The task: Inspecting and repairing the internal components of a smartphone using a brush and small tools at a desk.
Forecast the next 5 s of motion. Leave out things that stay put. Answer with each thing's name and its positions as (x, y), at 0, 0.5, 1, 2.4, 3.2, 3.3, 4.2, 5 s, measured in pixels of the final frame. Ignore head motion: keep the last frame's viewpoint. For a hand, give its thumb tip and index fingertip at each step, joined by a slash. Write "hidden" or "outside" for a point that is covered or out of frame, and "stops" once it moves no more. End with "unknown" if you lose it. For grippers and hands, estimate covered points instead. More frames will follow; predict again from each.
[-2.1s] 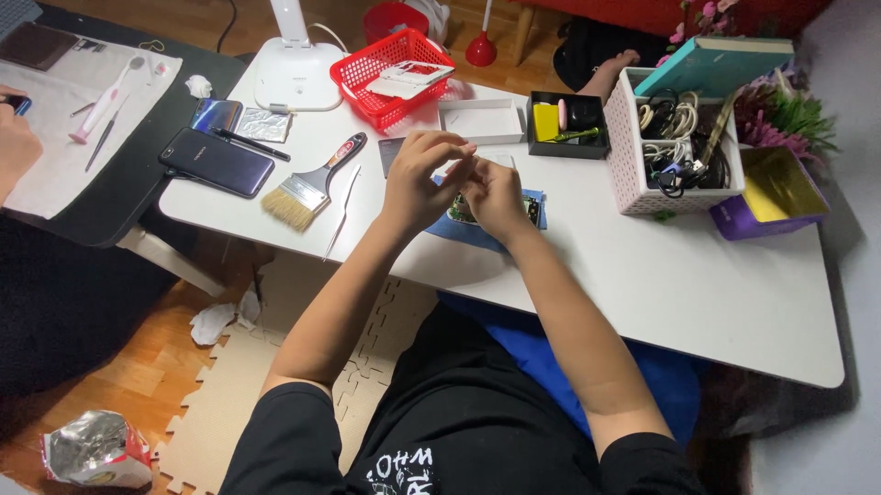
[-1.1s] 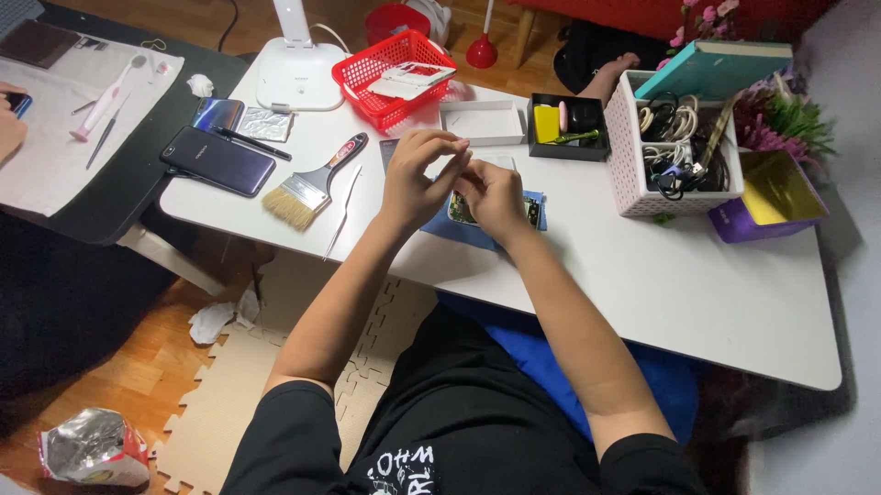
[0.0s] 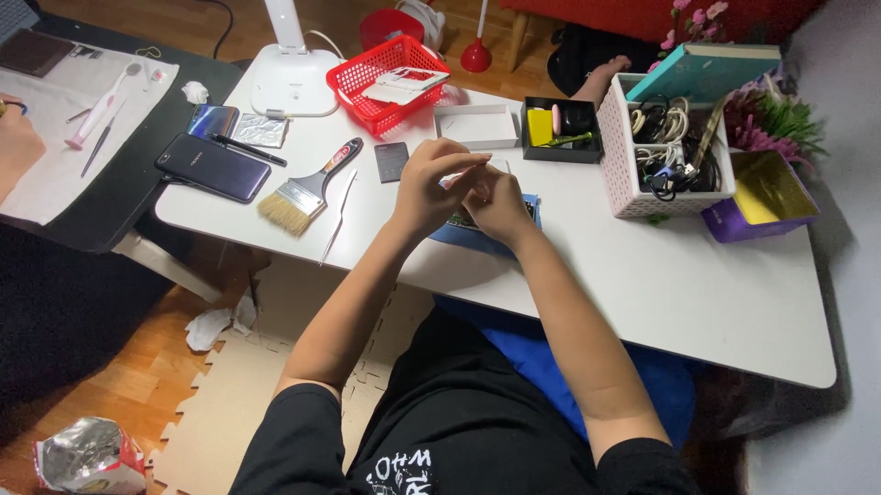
red screwdriver: hidden (496, 159) (541, 143) (512, 178) (546, 179) (548, 177) (533, 207) (533, 207)
white phone midframe: (406, 83) (406, 83) (406, 83) (406, 83) (405, 79) (407, 79) (481, 121) (490, 203)
left hand: (479, 168)/(487, 160) (469, 174)/(475, 155) (445, 226)/(448, 225) (458, 235)/(462, 214) (440, 99)/(436, 67) (429, 94)/(437, 80) (432, 105)/(424, 70) (485, 223)/(487, 161)
right hand: (464, 194)/(450, 187) (481, 156)/(473, 160) (533, 137)/(523, 136) (507, 172)/(494, 168) (547, 175)/(539, 170) (545, 177)/(539, 171) (530, 144)/(480, 149) (522, 186)/(503, 175)

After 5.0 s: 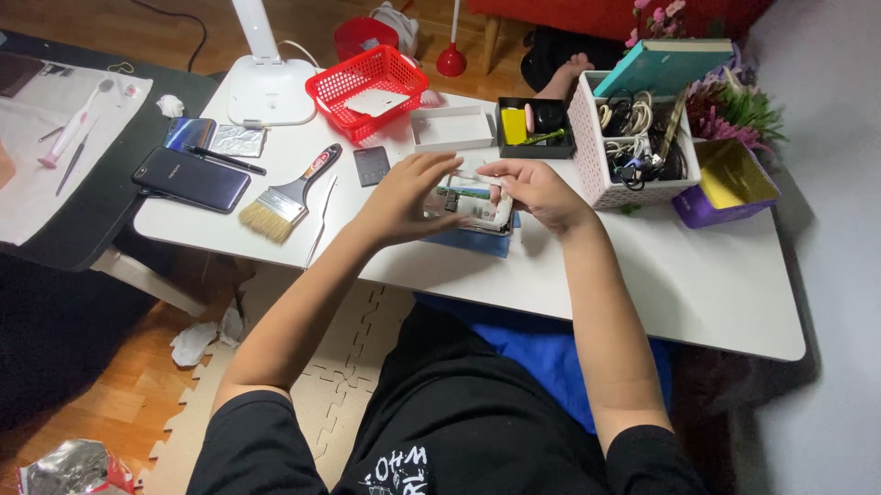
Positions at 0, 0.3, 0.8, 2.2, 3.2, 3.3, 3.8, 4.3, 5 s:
opened white smartphone: (469, 213) (469, 213) (473, 213) (469, 229) (487, 226) (488, 227) (481, 225) (476, 236) (469, 247)
white phone midframe: (468, 199) (472, 200) (474, 205) (469, 227) (487, 223) (488, 216) (481, 212) (476, 233) (469, 245)
left hand: (465, 220)/(464, 160) (452, 226)/(454, 175) (455, 219)/(455, 183) (455, 253)/(459, 215) (459, 236)/(465, 228) (461, 232)/(465, 221) (444, 234)/(439, 231) (443, 238)/(447, 227) (454, 242)/(449, 251)
right hand: (500, 183)/(481, 173) (503, 183)/(485, 176) (497, 188)/(494, 180) (490, 248)/(493, 223) (524, 224)/(525, 215) (534, 221)/(534, 220) (527, 230)/(535, 208) (504, 240)/(518, 224) (490, 253)/(484, 253)

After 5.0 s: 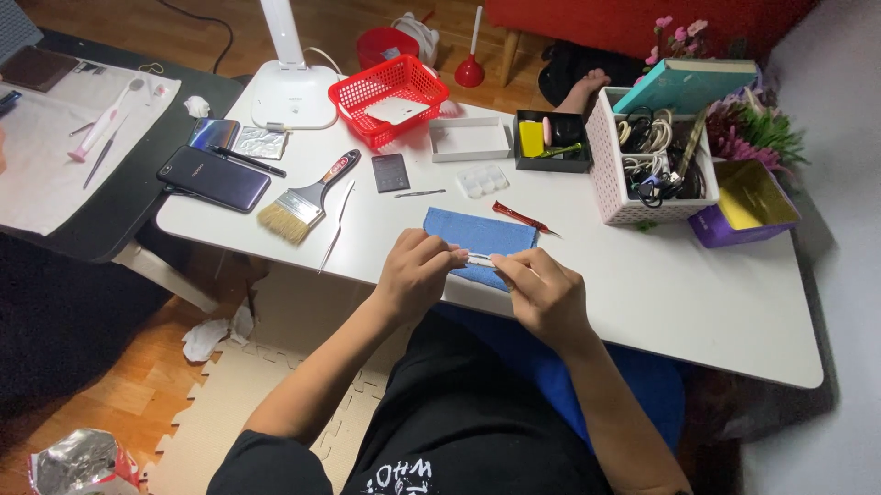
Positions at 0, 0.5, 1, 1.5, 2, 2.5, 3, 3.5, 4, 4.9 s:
opened white smartphone: (480, 260) (476, 241) (473, 246) (473, 244) (474, 245) (482, 247) (475, 243) (477, 244) stops
black phone battery: (390, 172) (390, 172) (394, 174) (394, 197) (395, 196) (487, 248) stops
left hand: (465, 253)/(460, 263) (445, 245)/(445, 244) (391, 181)/(388, 161) (395, 188)/(391, 167) (391, 229)/(396, 184) (479, 230)/(482, 223) (509, 303)/(496, 247) (477, 276)/(477, 247) (471, 278)/(475, 240) (470, 244)/(471, 244)
right hand: (501, 266)/(495, 266) (498, 262)/(496, 267) (489, 274)/(501, 228) (490, 273)/(498, 239) (493, 271)/(500, 236) (518, 246)/(525, 222) (513, 251)/(514, 231) (499, 257)/(504, 238) (487, 270)/(504, 236) (505, 249)/(508, 231)

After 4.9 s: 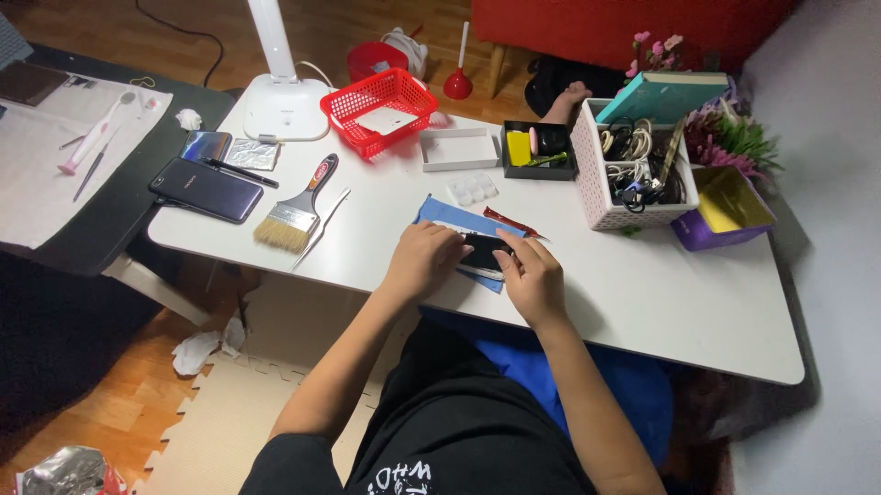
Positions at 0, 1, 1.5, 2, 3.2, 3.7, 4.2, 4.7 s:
left hand: (463, 247)/(464, 247) (470, 260)/(479, 234) (475, 270)/(482, 241) (474, 271)/(481, 242) (476, 270)/(483, 247) (478, 271)/(482, 237) stops
right hand: (498, 251)/(500, 234) (481, 266)/(488, 238) (487, 276)/(488, 238) (483, 274)/(481, 246) (495, 262)/(498, 245) (483, 276)/(500, 244) (487, 269)/(503, 241) (482, 274)/(499, 243)

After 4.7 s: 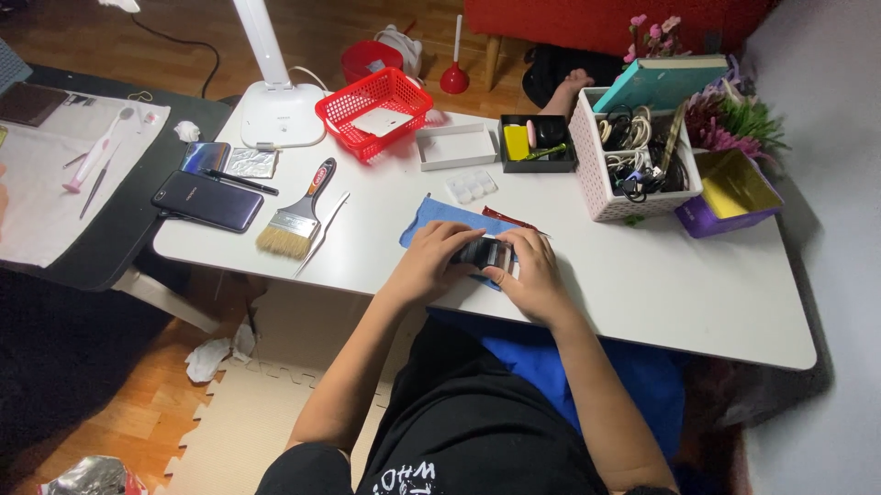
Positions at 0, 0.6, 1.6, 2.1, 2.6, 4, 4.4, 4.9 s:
white phone back cover: (381, 121) (381, 121) (381, 121) (381, 121) (381, 121) (459, 239) (466, 239) (496, 229)
left hand: (474, 269)/(482, 233) (476, 271)/(482, 238) (469, 254)/(480, 238) (475, 271)/(475, 238) (475, 282)/(467, 250) (425, 207)/(431, 208) (428, 239)/(447, 218) (444, 230)/(436, 194)
right hand: (483, 272)/(499, 240) (485, 271)/(496, 240) (490, 264)/(491, 238) (488, 267)/(494, 237) (487, 265)/(496, 234) (501, 257)/(543, 206) (482, 268)/(497, 230) (550, 231)/(535, 239)

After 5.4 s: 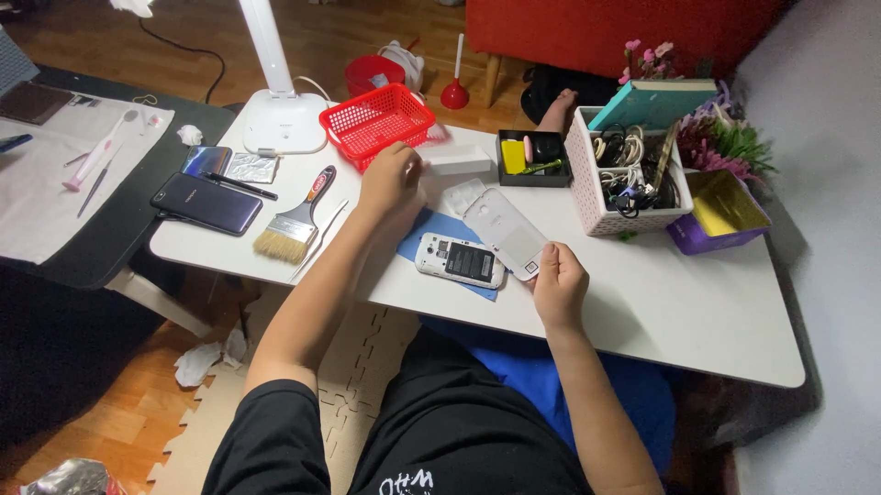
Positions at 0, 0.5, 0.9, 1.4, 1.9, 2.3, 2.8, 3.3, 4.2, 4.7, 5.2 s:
white phone back cover: (507, 234) (507, 233) (504, 235) (501, 237) (503, 237) (498, 241) (497, 244) (497, 242) (496, 241) (514, 229) (523, 224)
left hand: (420, 165)/(418, 167) (426, 168)/(417, 169) (399, 156)/(404, 148) (414, 157)/(415, 155) (412, 159)/(426, 151) (413, 146)/(416, 148) (418, 149)/(418, 151) (412, 154)/(415, 153) (413, 151)/(410, 152) (427, 174)/(426, 163) (390, 251)/(384, 233)

